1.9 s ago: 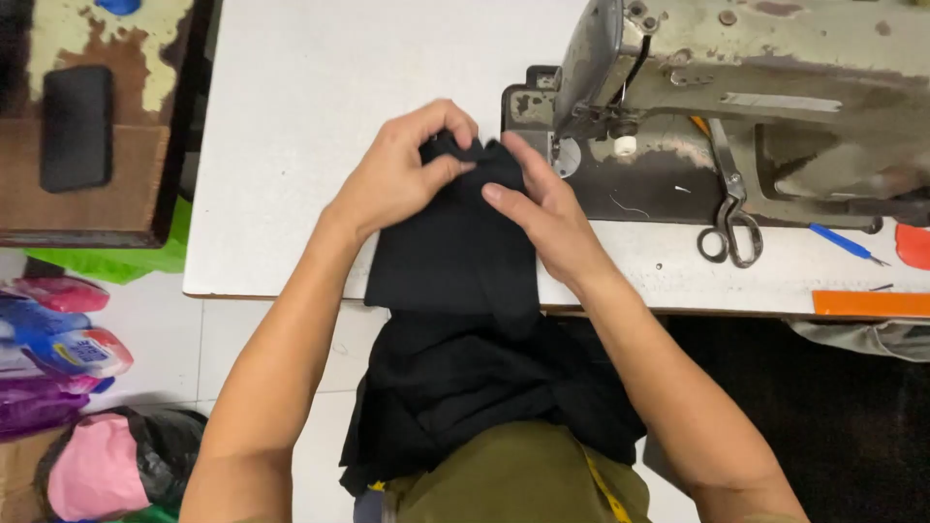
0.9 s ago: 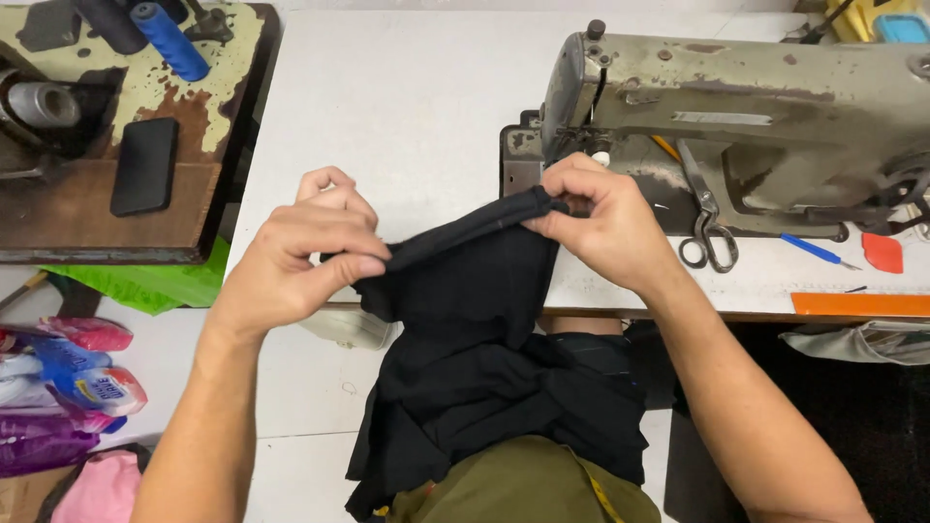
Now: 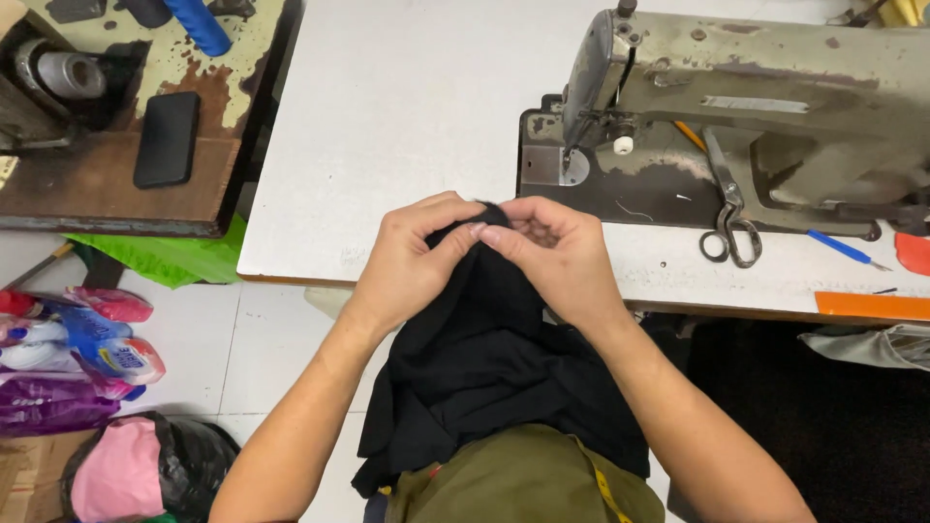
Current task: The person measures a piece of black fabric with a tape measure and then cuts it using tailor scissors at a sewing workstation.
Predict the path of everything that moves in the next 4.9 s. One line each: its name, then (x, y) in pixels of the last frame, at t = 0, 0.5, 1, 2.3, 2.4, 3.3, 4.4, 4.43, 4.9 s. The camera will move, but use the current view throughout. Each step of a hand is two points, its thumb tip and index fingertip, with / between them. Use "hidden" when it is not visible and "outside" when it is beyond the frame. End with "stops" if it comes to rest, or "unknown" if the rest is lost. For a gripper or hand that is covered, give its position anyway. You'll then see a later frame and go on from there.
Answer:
black fabric trousers: (487, 356) (507, 358) (519, 521) (492, 297) (492, 290) (502, 296) (508, 306) (508, 307) (519, 309)
left hand: (487, 227)/(500, 221) (407, 305)/(356, 291) (363, 374)/(317, 330) (458, 219)/(464, 202) (455, 223)/(460, 197) (447, 190)/(447, 193) (410, 206)/(426, 203) (410, 205)/(426, 202) (437, 208)/(439, 214)
right hand: (483, 235)/(492, 210) (697, 172)/(697, 162) unknown

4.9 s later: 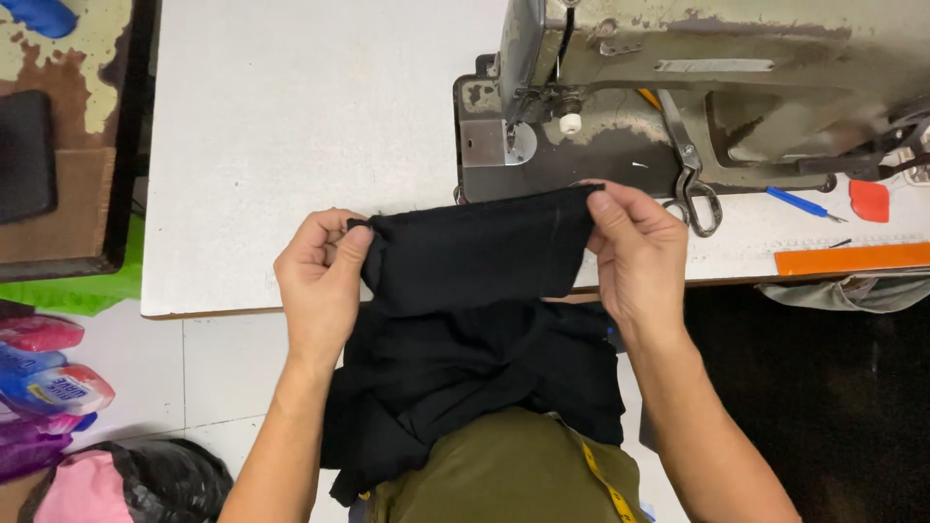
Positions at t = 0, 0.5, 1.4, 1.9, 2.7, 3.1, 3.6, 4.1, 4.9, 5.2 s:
black fabric trousers: (472, 327) (472, 332) (449, 291) (451, 289) (456, 311) (459, 322) (460, 334) (442, 322) (408, 272) (403, 267)
yellow and white tape measure: (603, 479) (603, 479) (603, 479) (603, 479) outside (705, 459) (607, 413) (567, 379) (504, 319) (499, 315)
left hand: (363, 223)/(366, 229) (320, 255)/(328, 266) (392, 222)/(381, 205) (381, 215)/(389, 193) unknown
right hand: (599, 197)/(592, 186) (670, 226)/(662, 216) (538, 218)/(534, 191) (551, 211)/(545, 184) outside (686, 391)/(673, 390) (667, 360)/(648, 311) (515, 241)/(496, 258) (395, 192)/(378, 183) (396, 187)/(387, 184)

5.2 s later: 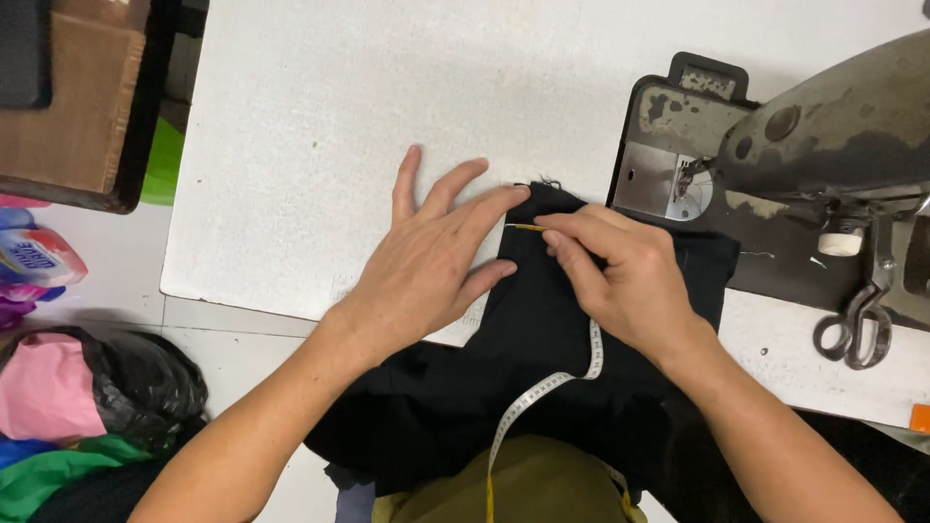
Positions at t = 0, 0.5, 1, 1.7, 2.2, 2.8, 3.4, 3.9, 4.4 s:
black fabric trousers: (538, 352) (537, 356) (584, 357) (608, 362) (611, 439) (590, 393) (601, 392) (589, 385) (591, 393)
yellow and white tape measure: (581, 375) (559, 363) (670, 339) (738, 393) (775, 505) (734, 437) stops
left hand: (515, 266)/(525, 191) (512, 267)/(521, 215) (523, 265)/(529, 225) (531, 270)/(544, 223) (660, 326)/(677, 308) (663, 254)/(649, 246) (689, 244)/(675, 240) (669, 229)/(659, 226) (668, 228)/(658, 229)
right hand: (549, 236)/(536, 224) (537, 220)/(545, 251) (698, 265)/(692, 286) (767, 315)/(762, 314) (675, 333)/(698, 288) (705, 204)/(708, 195) (724, 251)/(715, 254) (704, 208)/(718, 194) (742, 231)/(755, 217)

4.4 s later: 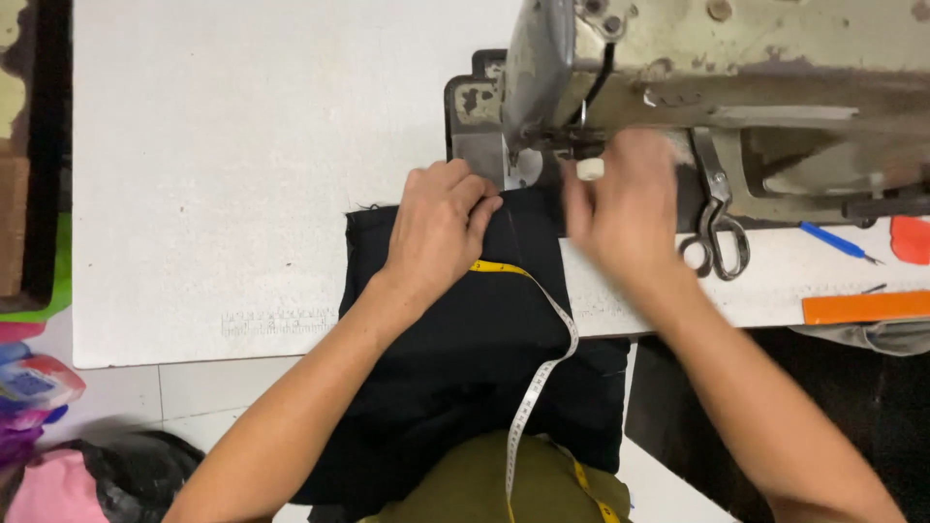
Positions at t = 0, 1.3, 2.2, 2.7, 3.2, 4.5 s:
black fabric trousers: (472, 356) (464, 339) (458, 326) (449, 328) (457, 340) (450, 349)
left hand: (498, 190)/(492, 193) (537, 217)/(509, 152) (534, 202)/(509, 135) (402, 394)/(375, 347) (330, 331)/(396, 353) (291, 289)/(298, 298)
right hand: (568, 175)/(576, 161) (604, 156)/(606, 145) (599, 351)/(593, 354) (536, 380)/(541, 399) (544, 393)/(545, 408) (532, 347)/(539, 294)

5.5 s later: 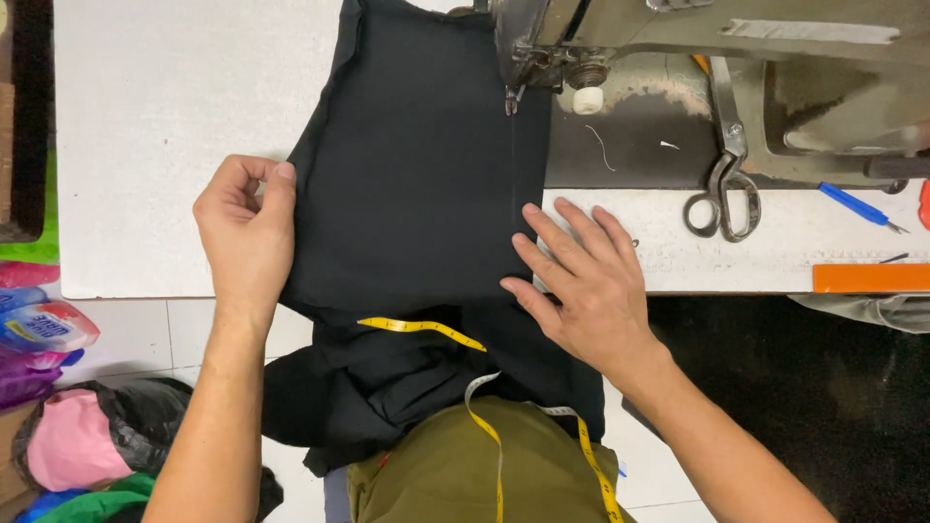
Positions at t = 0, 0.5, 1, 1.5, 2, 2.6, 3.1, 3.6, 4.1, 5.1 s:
black fabric trousers: (414, 240) (416, 231) (408, 221) (408, 218) (410, 213) (413, 218) (407, 214) (403, 215) (392, 245) (380, 292)
left hand: (278, 173)/(286, 184) (276, 132)/(284, 147) (276, 83)/(275, 110) (275, 28)/(274, 54) (304, 69)/(275, 107) (306, 109)/(287, 52) (305, 66)/(287, 5) (303, 17)/outside (146, 329)/(175, 333) (157, 290)/(178, 304)
right hand: (502, 282)/(512, 241) (500, 283)/(515, 240) (498, 274)/(518, 237) (502, 270)/(520, 235) (505, 269)/(521, 233) (508, 270)/(522, 237) (509, 267)/(520, 234) (512, 263)/(519, 233) (550, 335)/(552, 324) (535, 339)/(538, 346)

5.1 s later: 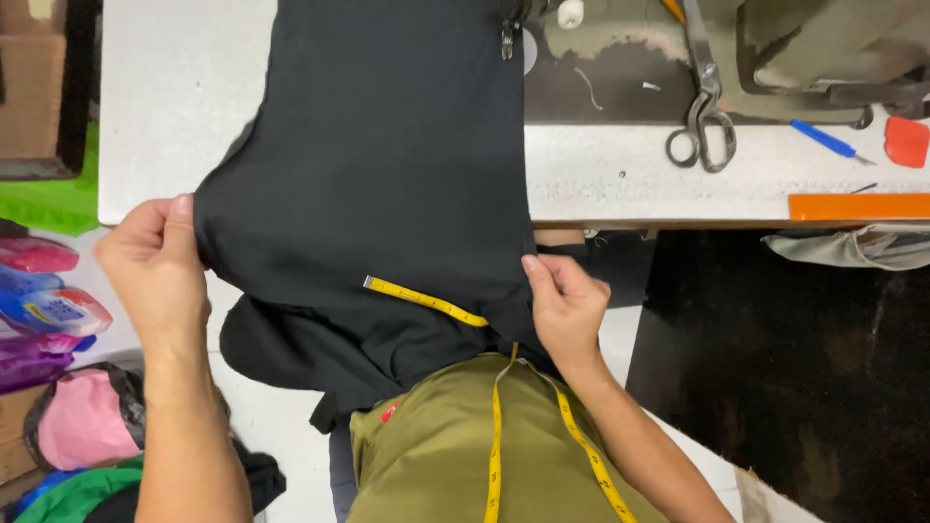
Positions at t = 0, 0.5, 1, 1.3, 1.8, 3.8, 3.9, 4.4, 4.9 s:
black fabric trousers: (385, 211) (389, 178) (391, 170) (392, 164) (391, 153) (377, 140) (376, 152) (352, 114) (344, 103)
left hand: (184, 200)/(203, 216) (461, 165)/(471, 144) (527, 182)/(493, 78) (525, 160)/(494, 51) (521, 130)/(491, 11) unknown
right hand: (529, 260)/(532, 269) (518, 275)/(518, 279) (524, 280)/(521, 281) (523, 278)/(523, 270) (520, 262)/(510, 266) (508, 288)/(528, 313) (505, 294)/(540, 319) (709, 160)/(712, 145) (782, 117)/(794, 90)

